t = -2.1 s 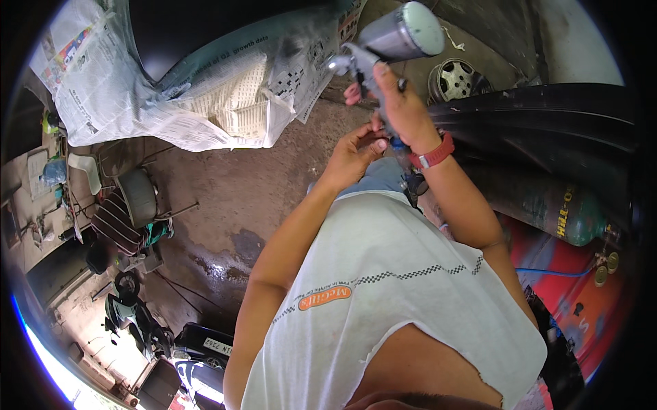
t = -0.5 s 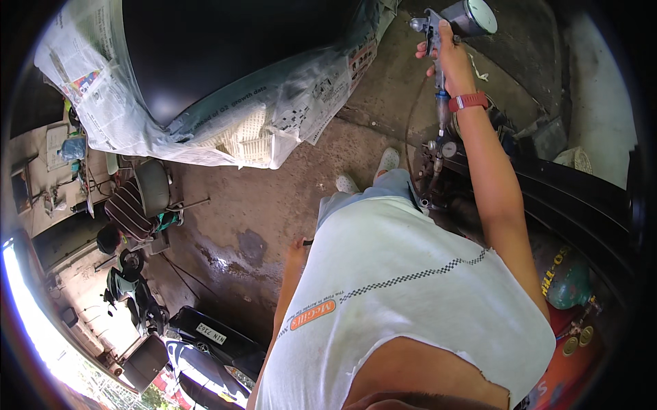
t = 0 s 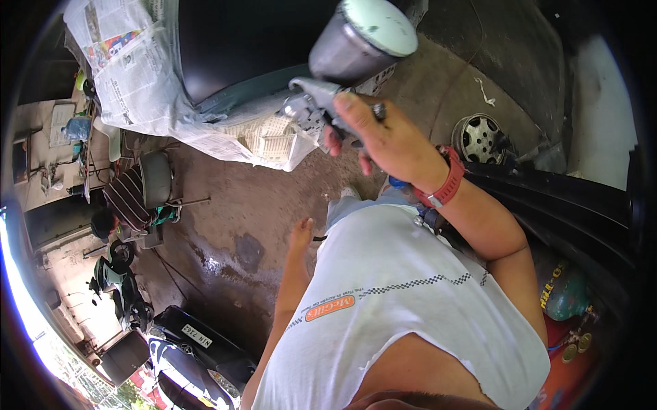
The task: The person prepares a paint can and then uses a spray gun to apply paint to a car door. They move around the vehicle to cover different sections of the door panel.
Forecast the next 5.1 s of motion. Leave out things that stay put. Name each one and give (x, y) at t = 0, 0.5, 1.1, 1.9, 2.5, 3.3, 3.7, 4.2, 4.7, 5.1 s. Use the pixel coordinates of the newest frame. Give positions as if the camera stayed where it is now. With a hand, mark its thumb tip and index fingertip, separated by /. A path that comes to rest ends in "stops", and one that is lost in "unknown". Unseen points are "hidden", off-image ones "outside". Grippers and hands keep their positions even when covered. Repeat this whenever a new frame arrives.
silver paint spray gun with cup: (344, 74) (436, 42) (429, 61) (411, 60) (404, 62) (400, 68) (406, 63) (388, 55) (325, 42) outside
left hand: (311, 220)/(307, 219) (276, 160)/(260, 144) (234, 49)/(204, 22) (254, 53)/(235, 22) (239, 48)/(218, 15) (256, 53)/(239, 18) (222, 53)/(196, 24) (251, 191)/(237, 198) (316, 218)/(316, 220) (300, 207)/(299, 210)
right hand: (340, 94)/(316, 111) (438, 45)/(407, 50) (431, 77)/(396, 75) (418, 77)/(380, 84) (408, 84)/(376, 85) (403, 87)/(370, 98) (416, 82)/(378, 87) (390, 74)/(365, 84) (333, 57)/(320, 76) outside/(386, 21)

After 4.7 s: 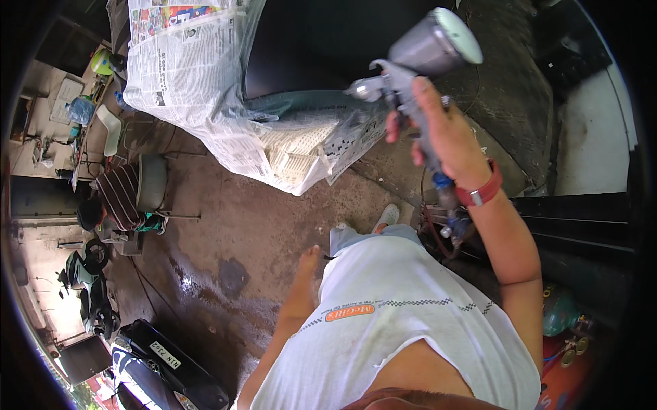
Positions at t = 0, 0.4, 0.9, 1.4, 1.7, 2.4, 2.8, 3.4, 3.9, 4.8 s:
silver paint spray gun with cup: (409, 70) (470, 51) (376, 34) (465, 18) (348, 18) (466, 106) (408, 97) (474, 60) (432, 103) (425, 142)
left hand: (317, 245)/(314, 248) (303, 233)/(300, 236) (317, 242)/(316, 244) (314, 239)/(310, 241) (319, 236)/(316, 238) (307, 247)/(304, 251) (309, 234)/(304, 236) (316, 257)/(307, 258) (316, 247)/(308, 247) (324, 245)/(314, 241)
right hand: (422, 81)/(390, 96) (473, 50)/(442, 66) (391, 31)/(360, 66) outside outside/(338, 25) (467, 118)/(438, 118) (417, 122)/(382, 115) (476, 73)/(452, 61) (438, 124)/(414, 114) (430, 160)/(414, 144)

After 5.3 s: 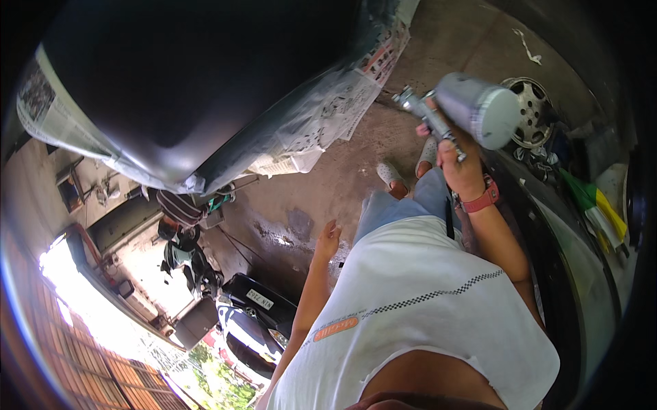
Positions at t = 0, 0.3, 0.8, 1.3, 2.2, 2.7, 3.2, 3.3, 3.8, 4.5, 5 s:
silver paint spray gun with cup: (454, 111) (441, 66) outside outside hidden hidden hidden hidden hidden hidden hidden
left hand: (339, 226)/(334, 218) (340, 210)/(335, 202) (348, 170)/(345, 164) (368, 135)/(365, 131) (418, 124)/(411, 119) (423, 114)/(415, 110) (435, 84)/(427, 81) (436, 74)/(428, 72) outside/(439, 0) unknown
right hand: (439, 138)/(428, 107) (435, 88)/(422, 100) outside outside unknown

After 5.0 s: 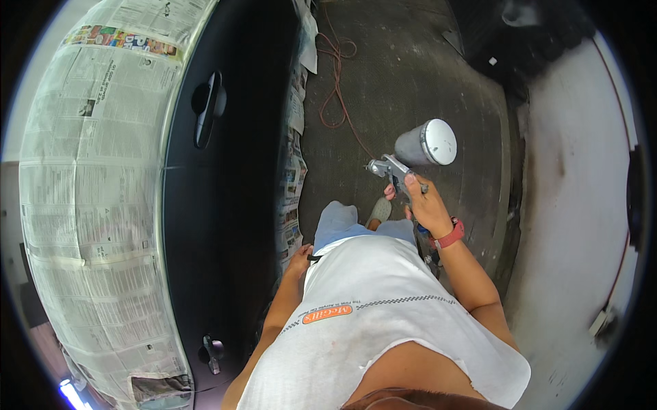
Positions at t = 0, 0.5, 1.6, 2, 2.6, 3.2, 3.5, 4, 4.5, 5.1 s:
silver paint spray gun with cup: (409, 159) (342, 45) outside outside outside outside outside outside outside outside
left hand: (309, 247)/(307, 247) (317, 200)/(317, 212) (337, 94)/(345, 116) (293, 6)/outside (276, 2)/outside (296, 21)/(280, 19) (348, 81)/(333, 93) (355, 108)/(353, 124) (352, 86)/(346, 101) (350, 85)/(347, 99)
right hand: (406, 174)/(391, 165) (337, 58)/(328, 57) outside outside outside outside outside outside outside outside

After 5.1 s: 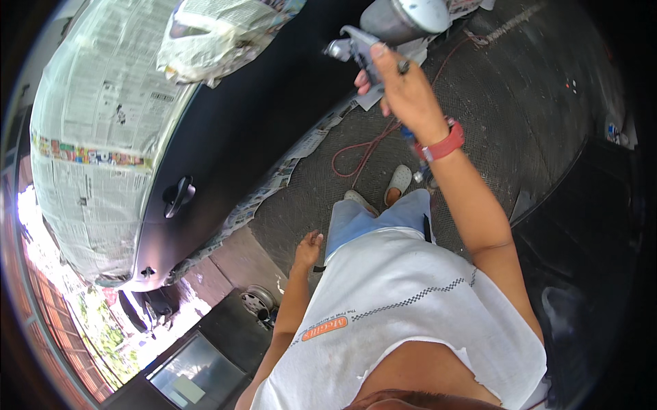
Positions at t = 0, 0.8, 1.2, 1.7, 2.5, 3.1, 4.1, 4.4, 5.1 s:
silver paint spray gun with cup: (378, 36) (268, 104) (445, 27) (405, 61) (230, 218) (451, 75) (423, 99) (409, 122) (422, 191)
left hand: (322, 235)/(316, 231) (323, 262)/(323, 262) (309, 237)/(308, 235) (311, 254)/(311, 253) (316, 263)/(319, 262) (311, 254)/(310, 252) (361, 276)/(358, 284) (333, 221)/(324, 215) outside
right hand: (373, 48)/(356, 52) (253, 133)/(255, 132) (445, 26)/(422, 43) (398, 73)/(383, 85) (236, 239)/(232, 223) (439, 86)/(426, 92) (410, 110)/(412, 98) (401, 138)/(397, 128) (414, 217)/(408, 188)

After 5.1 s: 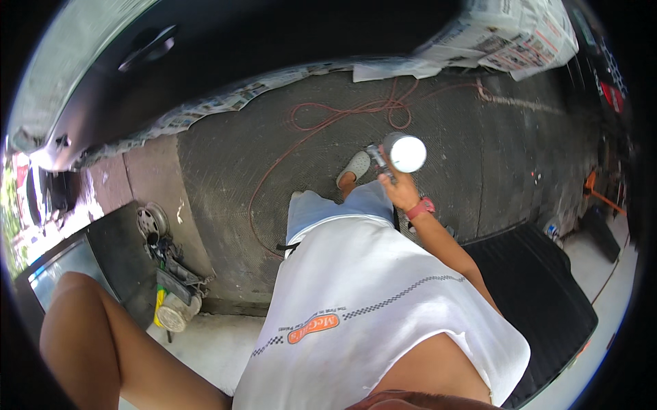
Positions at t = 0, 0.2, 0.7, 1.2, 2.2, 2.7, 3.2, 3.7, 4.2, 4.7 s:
silver paint spray gun with cup: (394, 158) (399, 153) (312, 131) (252, 117) (131, 148) (130, 160) (74, 185) (84, 156) (60, 155) (163, 99)
left hand: outside outside outside (183, 289)/(180, 283) (172, 269)/(177, 267) (175, 270)/(181, 269) (169, 270)/(175, 270) (167, 258)/(173, 260) (162, 244)/(167, 244) (187, 256)/(192, 257)
right hand: (376, 177)/(380, 150) (382, 169)/(385, 147) (298, 144)/(301, 142) (238, 124)/(246, 120) (128, 155)/(136, 157) (125, 162)/(136, 155) (73, 193)/(80, 189) (80, 162)/(92, 150) (57, 166)/(69, 159) (144, 117)/(165, 91)

